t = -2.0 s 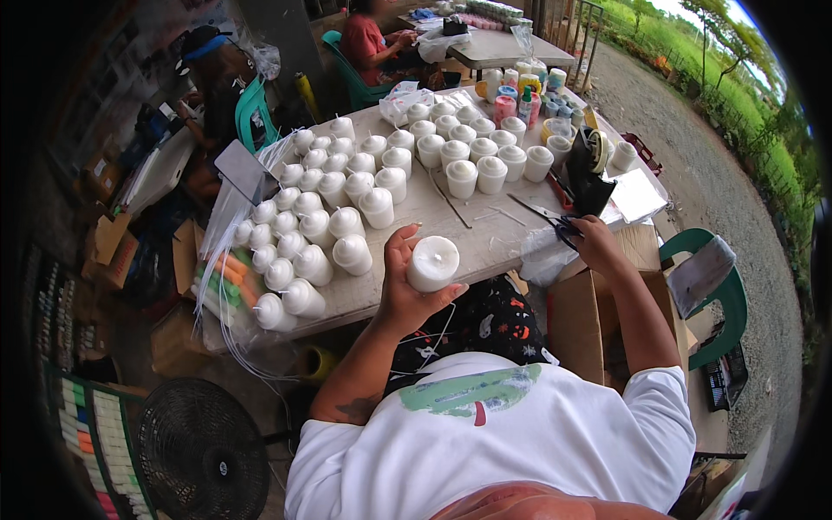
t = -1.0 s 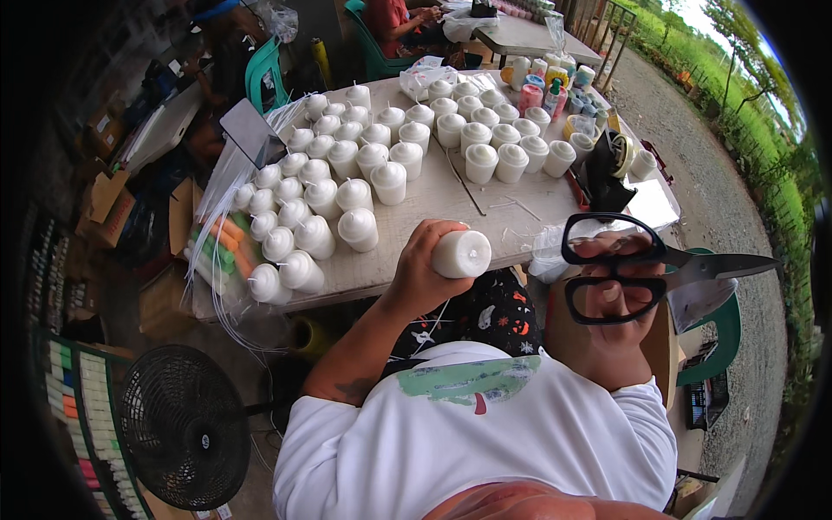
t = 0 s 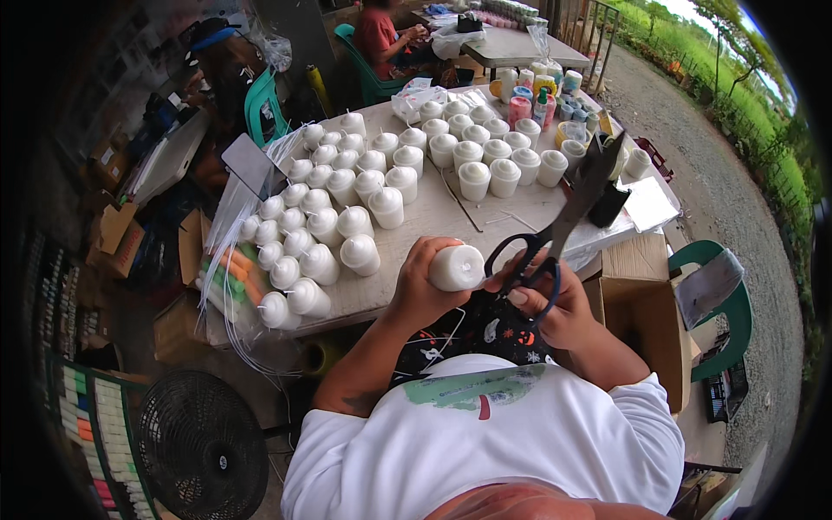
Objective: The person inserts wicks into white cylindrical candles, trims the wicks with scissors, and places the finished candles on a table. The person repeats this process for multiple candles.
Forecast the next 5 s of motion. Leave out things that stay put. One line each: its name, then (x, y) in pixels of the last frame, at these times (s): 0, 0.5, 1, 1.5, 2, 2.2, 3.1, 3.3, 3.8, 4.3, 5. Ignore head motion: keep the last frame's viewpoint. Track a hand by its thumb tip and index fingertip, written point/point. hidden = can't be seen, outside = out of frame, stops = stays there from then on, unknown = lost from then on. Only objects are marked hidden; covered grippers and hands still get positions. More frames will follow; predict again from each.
blue-handled scissors: (553, 237) (528, 231) (523, 219) stops
white candle: (456, 268) (416, 250) (567, 277) (621, 343) hidden hidden hidden hidden hidden hidden (620, 334)
white candle: (443, 149) (443, 149) (443, 149) (443, 149) (443, 149) (443, 149) (436, 130) (445, 112) (469, 236) (478, 243) (472, 243)
long white wick: (452, 330) (466, 315) (518, 297) (551, 313) (532, 270) (526, 266) (574, 264) (578, 249) (528, 264) stops
left hand: (466, 284)/(460, 242) (435, 264)/(437, 237) (516, 322)/(512, 268) (494, 293)/(486, 289) (519, 273)/(517, 269) (506, 256)/(499, 251) (441, 147)/(445, 124) (456, 128)/(439, 100) (446, 216)/(468, 218) (456, 222)/(477, 227) (448, 216)/(478, 227)
right hand: (512, 295)/(510, 261) (552, 247)/(552, 232) (575, 289)/(572, 252) (629, 334)/(622, 339) (541, 289)/(535, 260) (552, 276)/(543, 266) (592, 278)/(585, 274) (589, 267)/(582, 262) (545, 274)/(546, 267) stops

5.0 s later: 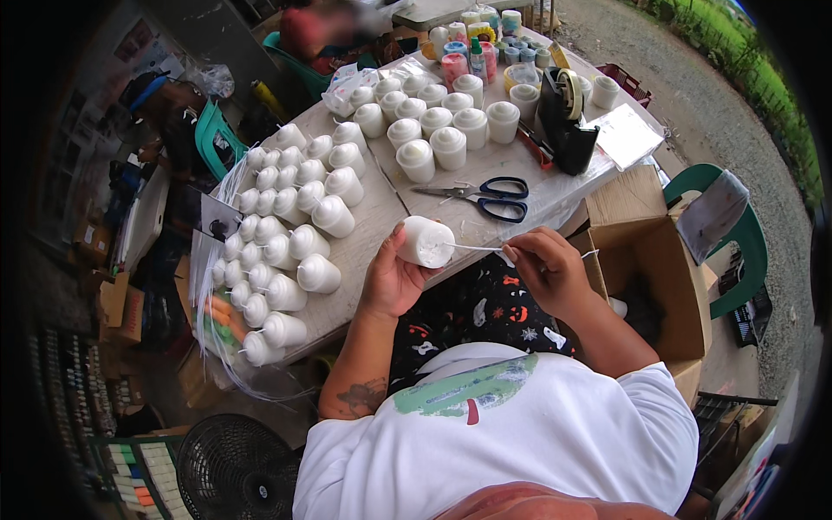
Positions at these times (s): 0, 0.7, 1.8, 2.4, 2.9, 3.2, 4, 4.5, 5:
white candle: (426, 242) (432, 202) (418, 234) (411, 233) (450, 230) (454, 232) (480, 240) (510, 251) (628, 248)
long white wick: (491, 248) (512, 246) (503, 259) (503, 263) (499, 254) (500, 253) (514, 254) (587, 254) (577, 216)
left hand: (391, 223)/(430, 222) (438, 194)/(430, 176) (469, 269)/(465, 238) (438, 251)/(398, 210) (426, 222)/(452, 214) (431, 223)/(455, 214) (479, 246)/(466, 222) (473, 239)/(487, 216) (479, 193)/(503, 188)
right hand: (509, 256)/(510, 247) (534, 253)/(534, 245) (523, 264)/(522, 254) (520, 270)/(521, 262) (514, 266)/(518, 258) (514, 265)/(519, 258) (517, 259)/(517, 249) (514, 285)/(523, 220) (622, 265)/(635, 241)

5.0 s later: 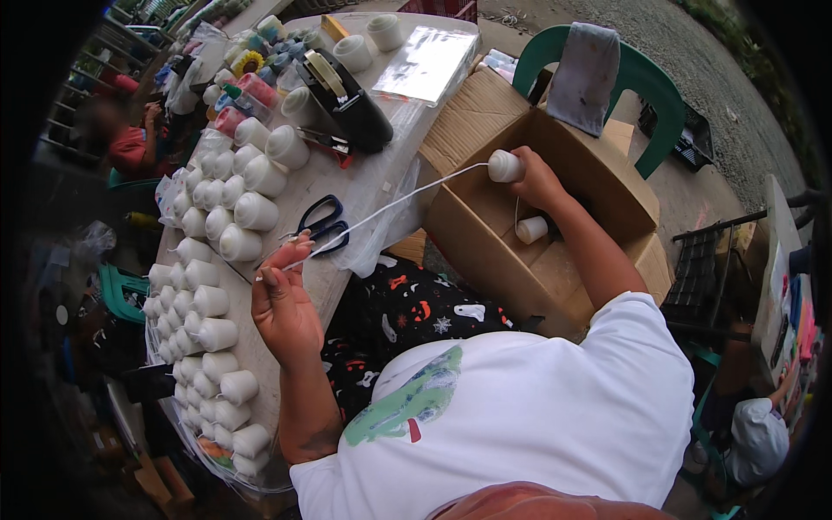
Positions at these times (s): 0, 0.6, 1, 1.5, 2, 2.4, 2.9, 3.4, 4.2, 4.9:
white candle: (506, 166) hidden hidden hidden (480, 208) stops
white candle: (241, 243) (241, 243) (241, 240) (248, 262) (282, 275) (277, 280) (287, 279) (287, 278) (295, 267) (289, 180)
long white wick: (383, 211) (351, 256) (351, 226) (357, 253) (360, 261) (358, 262) (355, 267) (351, 260) (355, 257) (373, 218)
left hand: (265, 274)/(287, 246) (324, 258)/(335, 231) (259, 239)/(219, 233) (216, 269)/(246, 247) (263, 281)/(275, 260) (248, 287)/(272, 262) (257, 285)/(283, 261) (262, 284)/(283, 260) (278, 272)/(292, 251) (320, 184)/(279, 168)
right hand: (509, 187)/(509, 155) (377, 258)/(360, 248) (370, 243)/(366, 237) (378, 254)/(376, 249) (382, 259)/(381, 257) (380, 263)/(379, 258) (377, 270)/(375, 262) (375, 264)/(375, 256) (378, 265)/(377, 258) (397, 218)/(399, 213)

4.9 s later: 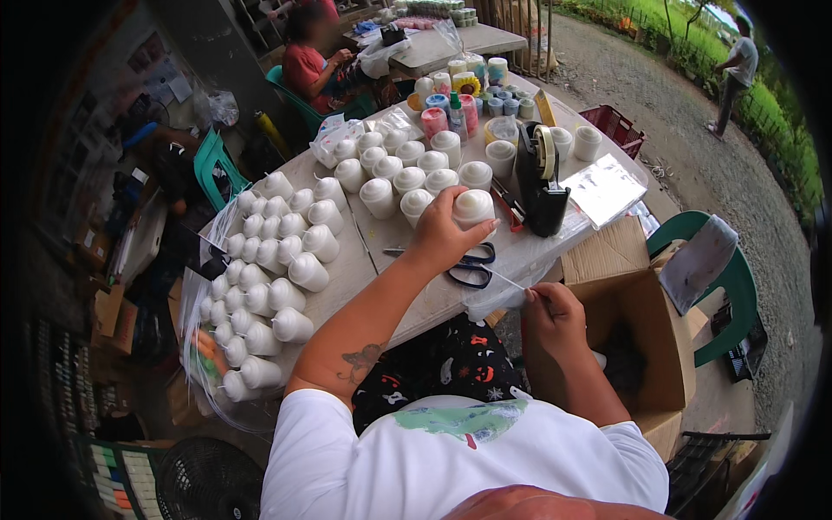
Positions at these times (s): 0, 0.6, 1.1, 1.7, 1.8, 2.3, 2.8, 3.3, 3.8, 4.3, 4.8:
white candle: (476, 177) (475, 181) (437, 281) (473, 315) (471, 314) (441, 293) (446, 295) (448, 292) (450, 289) (449, 289) (463, 291)
long white wick: (511, 282) (526, 272) (515, 284) (501, 302) (499, 305) (497, 323) (496, 321) (498, 319) (498, 316) (497, 314) (504, 311)
left hand: (491, 230)/(465, 193) (485, 195)/(469, 162) (406, 258)/(447, 253) (466, 289)/(476, 284) (457, 284)/(467, 282) (411, 261)/(447, 272) (423, 262)/(453, 271) unknown
right hand: (529, 294)/(532, 291) (538, 291)/(540, 287) (532, 298)/(534, 294) (518, 313)/(521, 310) (515, 315)/(517, 311) (514, 331)/(520, 329) (514, 332)/(520, 328) (515, 331)/(521, 326) (516, 325)/(517, 318) (517, 327)/(519, 318) (512, 320)/(515, 315)

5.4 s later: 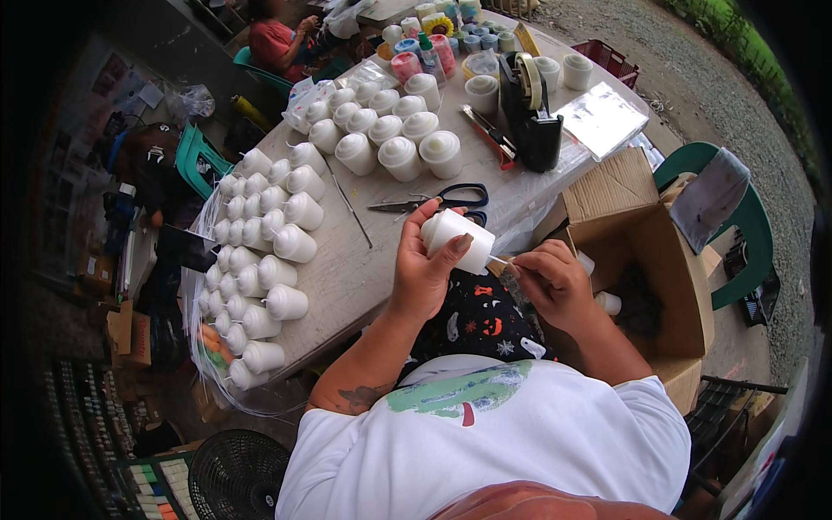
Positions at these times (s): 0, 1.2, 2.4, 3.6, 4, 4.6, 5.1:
white candle: (459, 240) (381, 185) (376, 172) stops
white candle: (318, 112) (318, 112) (317, 113) (459, 249) (460, 250) (463, 247) (479, 253)
long white wick: (503, 261) (518, 244) (552, 224) (514, 276) stops
left hand: (463, 236)/(441, 203) (408, 186)/(358, 156) (332, 115)/(325, 101) (412, 210)/(459, 229) (420, 211)/(452, 224) (426, 211)/(454, 223) (446, 219)/(468, 228)
right hand: (514, 272)/(516, 265) (538, 253)/(542, 251) (568, 235)/(569, 235) (540, 289)/(544, 284) (534, 290)/(540, 284) (534, 288)/(538, 281) (531, 284)/(534, 277)

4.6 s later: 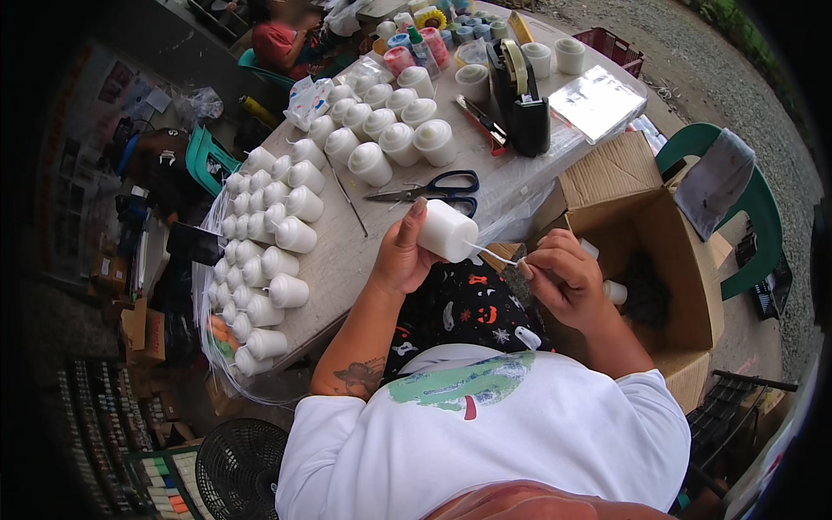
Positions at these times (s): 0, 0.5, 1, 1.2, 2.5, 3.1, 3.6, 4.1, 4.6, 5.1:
white candle: (447, 231) (461, 236) (467, 233) (470, 237) (605, 239) hidden hidden hidden hidden hidden
white candle: (322, 130) (322, 130) (322, 130) (322, 130) (322, 130) (322, 130) (324, 133) (335, 163) (430, 211) (425, 209)
long white wick: (499, 257) (503, 257) (506, 248) (511, 252) (498, 227) (478, 220) (493, 210) (490, 221) (488, 234) (487, 235)
left hand: (414, 198)/(445, 210) (433, 205)/(459, 214) (454, 214)/(466, 213) (462, 221)/(467, 215) (405, 215)/(439, 207) (439, 201)/(456, 171) (334, 140)/(316, 122) (289, 146)/(341, 138) (388, 185)/(434, 197) (387, 186)/(419, 189)
right hand: (524, 273)/(527, 265) (521, 269)/(523, 261) (514, 263)/(516, 250) (514, 259)/(517, 246) (602, 254)/(615, 232) (503, 233)/(500, 226) (515, 226)/(512, 218) (516, 231)/(519, 229) (527, 251)/(527, 243) (518, 255)/(520, 245)

